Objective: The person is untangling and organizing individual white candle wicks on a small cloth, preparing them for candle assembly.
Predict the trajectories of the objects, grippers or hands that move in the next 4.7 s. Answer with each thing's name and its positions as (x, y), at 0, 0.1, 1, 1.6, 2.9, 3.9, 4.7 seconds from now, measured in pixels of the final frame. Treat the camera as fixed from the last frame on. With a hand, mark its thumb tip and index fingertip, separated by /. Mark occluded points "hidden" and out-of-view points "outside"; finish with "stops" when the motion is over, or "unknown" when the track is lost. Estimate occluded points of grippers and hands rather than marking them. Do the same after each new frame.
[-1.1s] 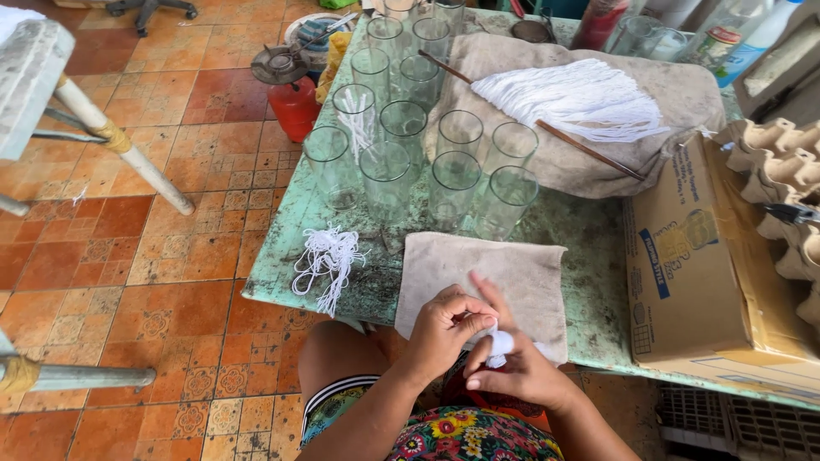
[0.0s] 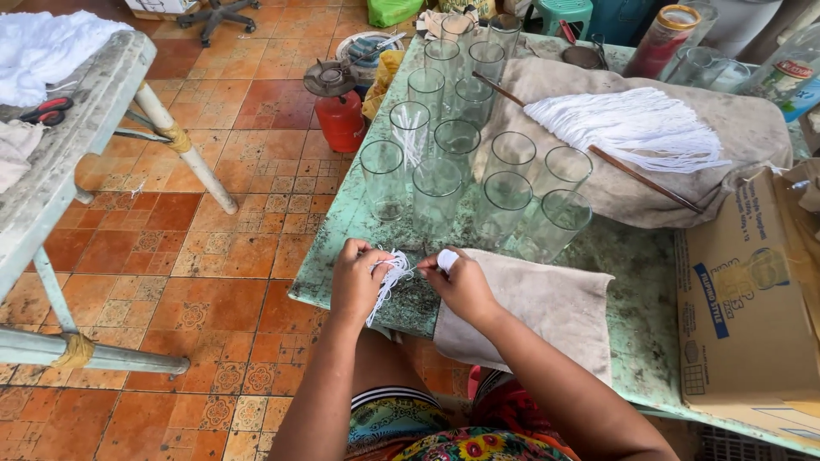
tangled clump of white wicks: (389, 274) (389, 274) (353, 264) (362, 258) stops
small bundle of straightened white wicks: (447, 260) (440, 253) (611, 355) (611, 378) (617, 394) (616, 393) (659, 387)
single white wick: hidden hidden (517, 276) (523, 293) (553, 316) (582, 354) (585, 320)
left hand: (389, 265)/(389, 259) (388, 264)/(389, 258) (322, 236)/(330, 227) (570, 358)/(582, 310) (503, 326)/(503, 332) (465, 347)/(459, 349) (479, 300)/(479, 296)
right hand: (423, 271)/(422, 265) (418, 263)/(415, 258) (625, 306)/(621, 305) (612, 339)/(602, 334) (648, 354)/(646, 347) (658, 353)/(656, 348) (701, 355)/(697, 354)

